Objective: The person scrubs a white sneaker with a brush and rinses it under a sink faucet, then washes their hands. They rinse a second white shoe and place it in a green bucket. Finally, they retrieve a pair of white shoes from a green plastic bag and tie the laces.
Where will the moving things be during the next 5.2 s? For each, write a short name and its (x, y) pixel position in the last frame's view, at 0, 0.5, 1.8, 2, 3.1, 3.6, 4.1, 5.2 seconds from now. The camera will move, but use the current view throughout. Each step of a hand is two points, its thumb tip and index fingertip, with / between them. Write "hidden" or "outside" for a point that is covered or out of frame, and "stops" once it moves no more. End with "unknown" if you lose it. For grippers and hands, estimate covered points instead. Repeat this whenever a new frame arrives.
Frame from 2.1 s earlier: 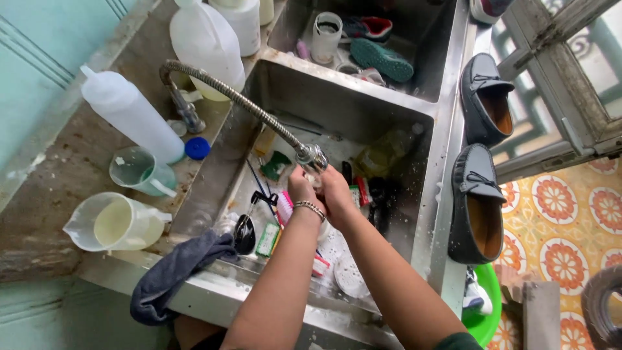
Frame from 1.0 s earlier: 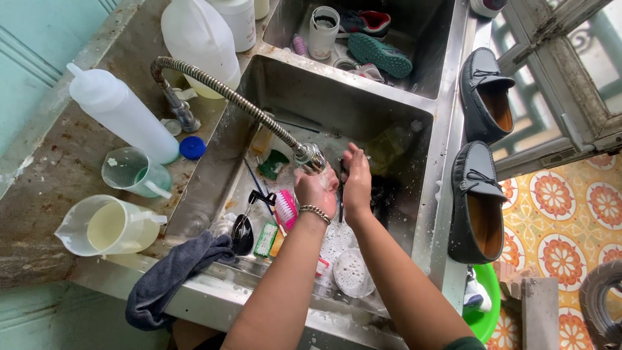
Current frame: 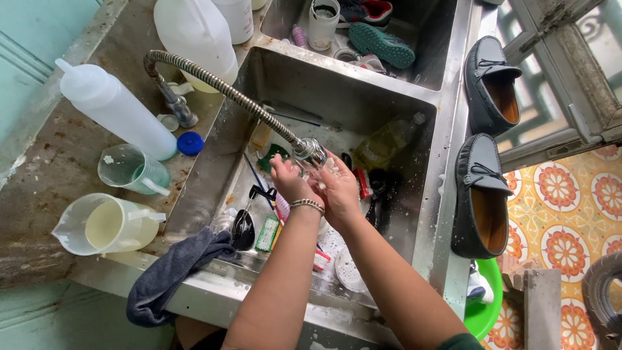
white strap sneaker: hidden hidden (337, 182) (357, 160) (324, 189) (323, 210) stops
bunched white shoelace: (317, 176) hidden (360, 189) (378, 183) (342, 186) (341, 192) (335, 197) hidden
left hand: (273, 157)/(281, 154) (291, 161)/(294, 161) (326, 179)/(316, 171) (339, 165)/(339, 158) (313, 226)/(320, 168) (321, 177)/(311, 178) (333, 162)/(331, 167) (350, 161)/(327, 168)
right hand: (318, 172)/(324, 151) (317, 148)/(304, 167) (350, 206)/(353, 194) (360, 204)/(370, 174) (325, 202)/(335, 193) (333, 211)/(338, 199) (332, 219)/(332, 207) (315, 203)/(334, 194)

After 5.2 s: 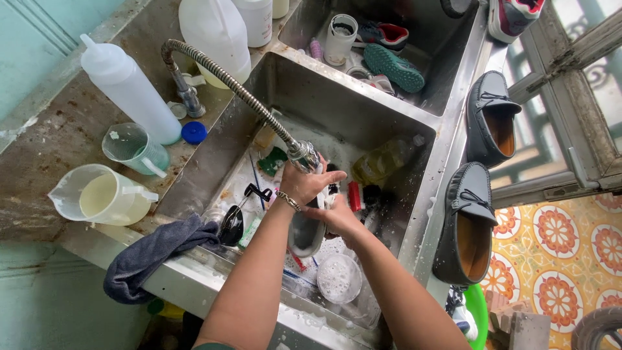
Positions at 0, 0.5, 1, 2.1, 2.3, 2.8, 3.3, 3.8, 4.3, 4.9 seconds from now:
white strap sneaker: (309, 219) (310, 208) (306, 216) (306, 206) (307, 209) (308, 210) (310, 207) (340, 173) (364, 158) (349, 167)
bunched white shoelace: hidden hidden hidden (332, 190) (331, 192) (333, 194) (336, 192) (372, 174) (392, 172) (373, 182)
left hand: (344, 172)/(322, 176) (336, 155)/(316, 172) (332, 163)/(321, 159) (317, 155)/(319, 139) (318, 163)/(321, 156) (321, 172)/(308, 158) (317, 160)/(323, 152) (333, 172)/(315, 155) (332, 181)/(322, 191) (307, 185)/(306, 197)
right hand: (305, 208)/(326, 203) (303, 208)/(330, 199) (307, 208)/(322, 199) (313, 204)/(327, 197) (313, 207)/(327, 199) (313, 210)/(328, 202) (319, 205)/(332, 197) (349, 181)/(362, 178) (370, 171)/(380, 168) (350, 179)/(362, 178)

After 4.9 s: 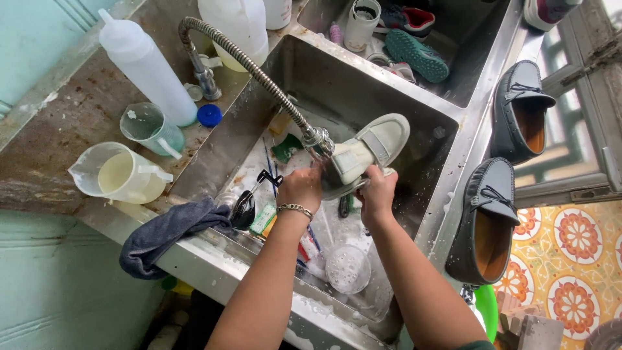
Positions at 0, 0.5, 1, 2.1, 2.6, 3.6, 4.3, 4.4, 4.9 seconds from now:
white strap sneaker: (363, 156) (352, 152) (371, 151) (381, 168) (276, 148) (318, 187) (328, 186) (329, 183) (316, 171)
bunched white shoelace: (387, 172) (378, 168) (390, 174) (406, 189) (332, 180) (314, 174) hidden hidden hidden
left hand: (318, 172)/(317, 184) (308, 181)/(312, 184) (329, 175)/(327, 167) (349, 180)/(356, 152) (263, 163)/(257, 150) (307, 177)/(303, 179) (315, 192)/(315, 174) (317, 189)/(316, 170) (294, 179)/(294, 154)
right hand: (363, 168)/(376, 168) (357, 165)/(371, 166) (365, 165)/(384, 167) (380, 187)/(396, 181) (332, 159)/(328, 167) (315, 193)/(318, 161) (311, 206)/(316, 204) (306, 199)/(312, 188) (347, 168)/(344, 166)

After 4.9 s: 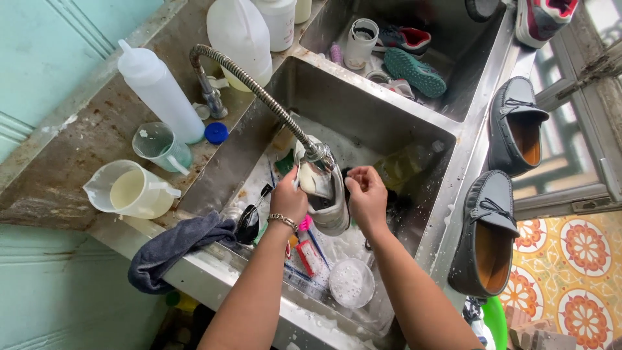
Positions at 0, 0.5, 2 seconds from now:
white strap sneaker: (322, 187) (333, 198) (354, 172)
left hand: (300, 194)/(300, 170) (319, 208)/(320, 178) (316, 175)/(324, 194)
right hand: (351, 183)/(349, 181) (330, 194)/(338, 194) (354, 180)/(364, 175)

